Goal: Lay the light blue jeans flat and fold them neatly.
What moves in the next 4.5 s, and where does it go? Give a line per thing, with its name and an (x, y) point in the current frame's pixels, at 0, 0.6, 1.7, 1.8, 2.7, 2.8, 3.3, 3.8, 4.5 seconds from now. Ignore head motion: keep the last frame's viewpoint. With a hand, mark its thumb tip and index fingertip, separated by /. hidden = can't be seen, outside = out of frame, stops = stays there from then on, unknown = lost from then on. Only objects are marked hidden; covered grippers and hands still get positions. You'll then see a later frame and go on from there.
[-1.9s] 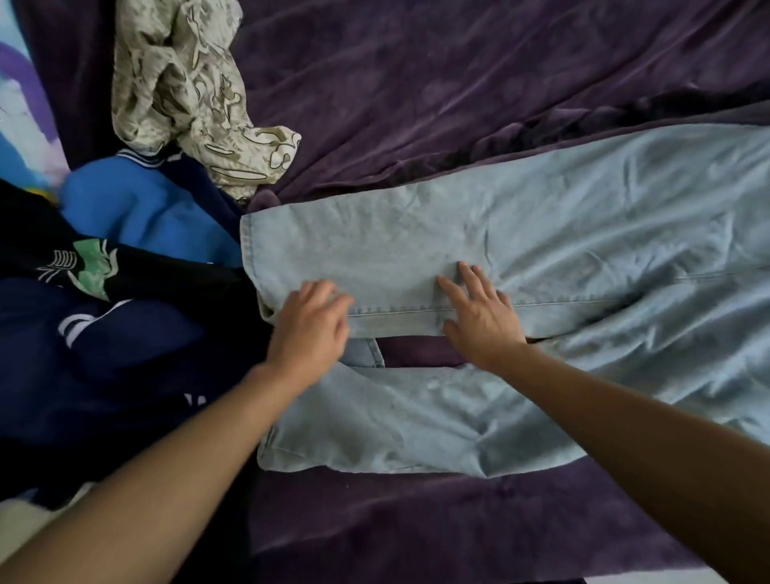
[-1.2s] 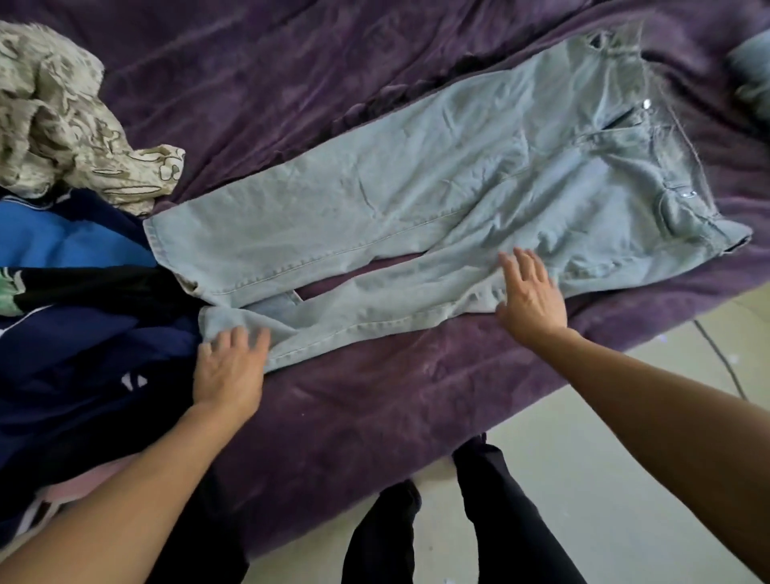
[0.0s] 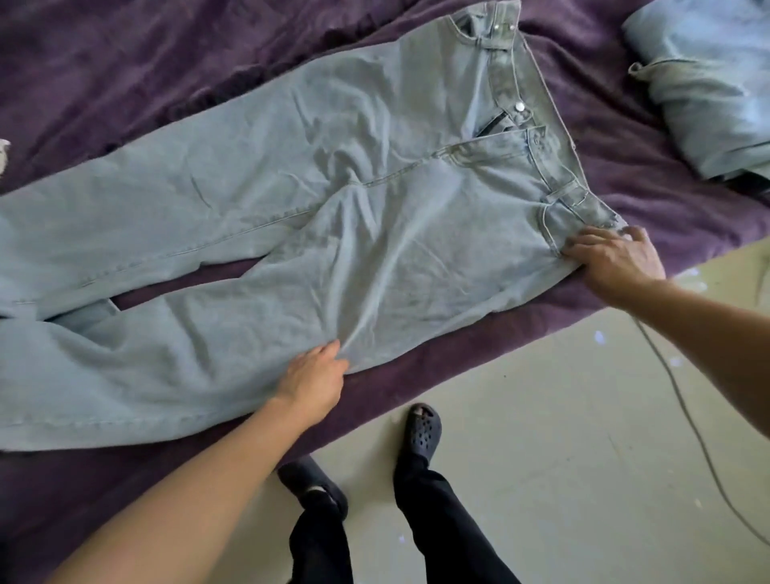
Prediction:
light blue jeans: (313, 229) (298, 149) (287, 149) (286, 159) (213, 185) (227, 185) (228, 190) (358, 150) (374, 159)
left hand: (336, 370)/(344, 361) (222, 152)/(197, 165) (38, 341)/(40, 317) (82, 375)/(54, 327) outside outside outside (186, 101)/(181, 102) (194, 203)/(149, 175)
right hand: (582, 264)/(566, 254) (536, 20)/(539, 6) (245, 226)/(221, 200) (211, 238)/(171, 207) (101, 254)/(104, 221) (99, 244)/(100, 209) (82, 272)/(108, 234) (323, 183)/(350, 159) (297, 192)/(299, 158)

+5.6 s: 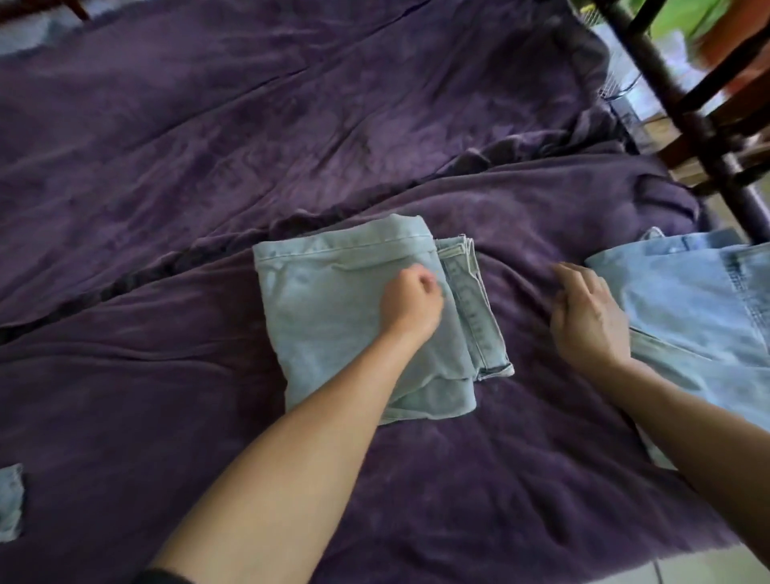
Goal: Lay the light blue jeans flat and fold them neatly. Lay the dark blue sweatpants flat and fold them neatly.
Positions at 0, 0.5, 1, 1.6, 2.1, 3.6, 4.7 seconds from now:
light blue jeans: (367, 319) (376, 334) (372, 331) (580, 163) (563, 182) hidden hidden
left hand: (426, 287)/(433, 287) (313, 347)/(286, 318) (294, 261)/(289, 284) (516, 121)/(488, 126) (541, 217)/(519, 188) outside outside
right hand: (561, 298)/(552, 267) (425, 320)/(416, 283) (431, 286)/(469, 283) (686, 83)/(731, 50) (624, 185)/(618, 165) outside outside

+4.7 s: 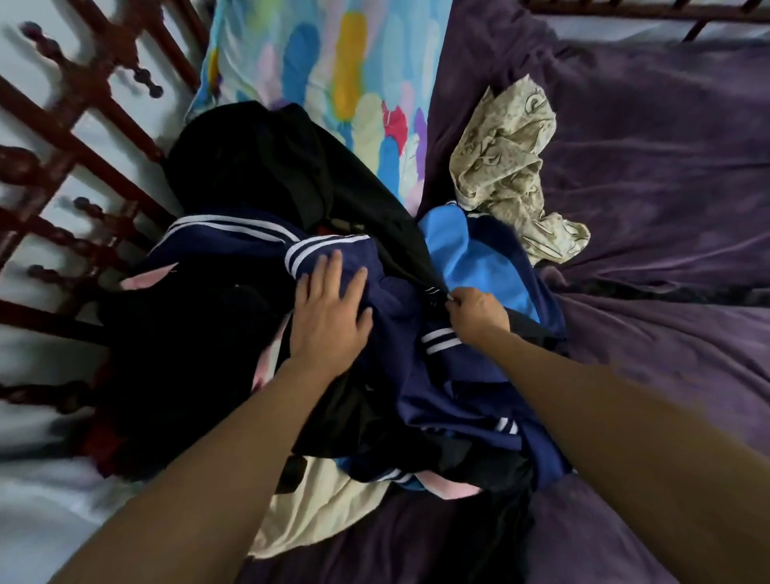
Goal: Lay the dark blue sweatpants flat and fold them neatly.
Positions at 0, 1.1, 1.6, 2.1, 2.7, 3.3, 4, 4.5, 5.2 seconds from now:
dark blue sweatpants with white stripes: (415, 343) outside hidden hidden outside outside outside outside outside
left hand: (369, 309)/(359, 264) outside unknown
right hand: (448, 300)/(452, 308) outside/(632, 533) unknown

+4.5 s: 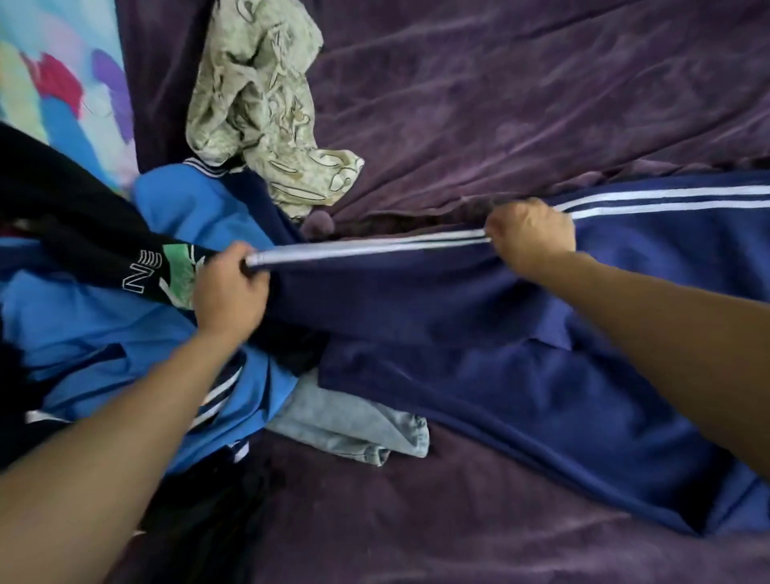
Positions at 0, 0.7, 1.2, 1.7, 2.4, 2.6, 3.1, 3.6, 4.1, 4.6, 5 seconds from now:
dark blue sweatpants with white stripes: (602, 349) (652, 336) (725, 408) (697, 359) (717, 371) (716, 398) (715, 430) (717, 438) (636, 394) (622, 404) (650, 430)
left hand: (261, 269)/(257, 263) (336, 383)/(354, 367) (353, 520)/(366, 451) (456, 371)/(441, 357) (497, 402)/(505, 414) (510, 483)/(522, 447) outside/(522, 567) (324, 467)/(312, 400) (247, 374)/(232, 334) (291, 446)/(309, 394) (191, 408)/(214, 412)
right hand: (500, 220)/(501, 220) (521, 450)/(517, 415) outside/(566, 573) outside outside outside outside (534, 487)/(509, 428) (501, 368)/(504, 331) (441, 461)/(458, 416) (556, 549)/(552, 485)

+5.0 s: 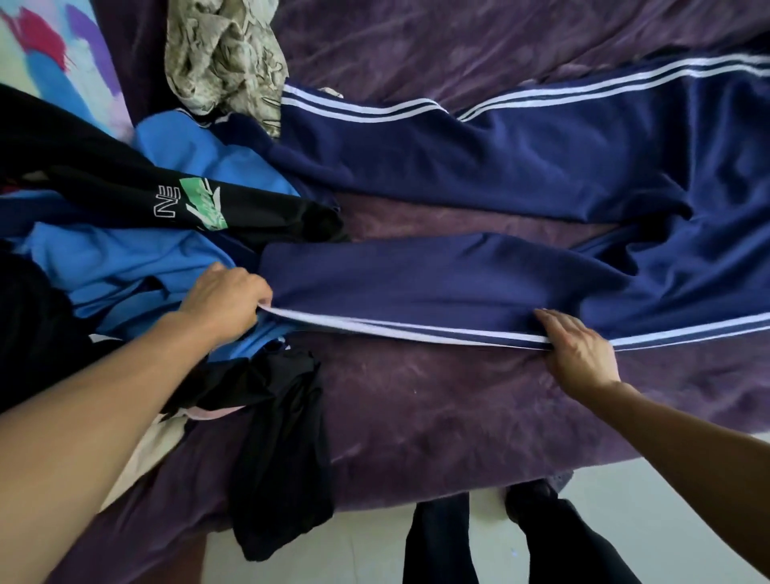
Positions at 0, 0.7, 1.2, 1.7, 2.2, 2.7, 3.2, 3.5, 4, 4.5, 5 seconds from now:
dark blue sweatpants with white stripes: (602, 223) (647, 219) (672, 218) (759, 154) (673, 154) (674, 162) (695, 162) (635, 172) (569, 158) (561, 159) (616, 134)
left hand: (243, 303)/(262, 307) (655, 312)/(645, 305) (692, 331)/(696, 305) (691, 204)/(686, 200) (645, 88)/(631, 75) (724, 214)/(727, 182) (587, 237)/(575, 213) (439, 278)/(426, 237) (347, 159)/(340, 151) (354, 136)/(320, 141) (391, 37)/(385, 5)
right hand: (552, 358)/(541, 316) outside outside outside outside outside outside (623, 181)/(606, 177) (559, 119)/(569, 126) (485, 166)/(492, 136) (559, 159)/(573, 129)

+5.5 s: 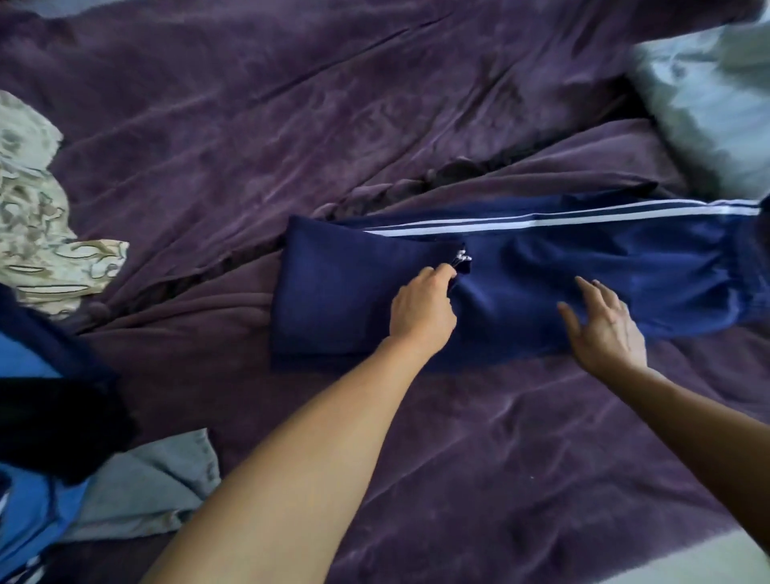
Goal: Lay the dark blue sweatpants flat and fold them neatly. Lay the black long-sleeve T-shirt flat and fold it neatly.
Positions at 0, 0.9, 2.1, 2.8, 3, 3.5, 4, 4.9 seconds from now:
dark blue sweatpants with white stripes: (517, 283) (521, 278) (685, 260) (741, 244) outside outside outside outside
left hand: (440, 296)/(450, 275) (321, 296)/(288, 291) (685, 244)/(673, 243) (588, 187)/(577, 172) (686, 94)/(671, 78) (707, 44)/(673, 11) (747, 139)/(701, 107) (614, 544)/(582, 539)
right hand: (562, 306)/(582, 280) (463, 316)/(468, 280) outside outside outside outside outside (710, 383)/(686, 358)

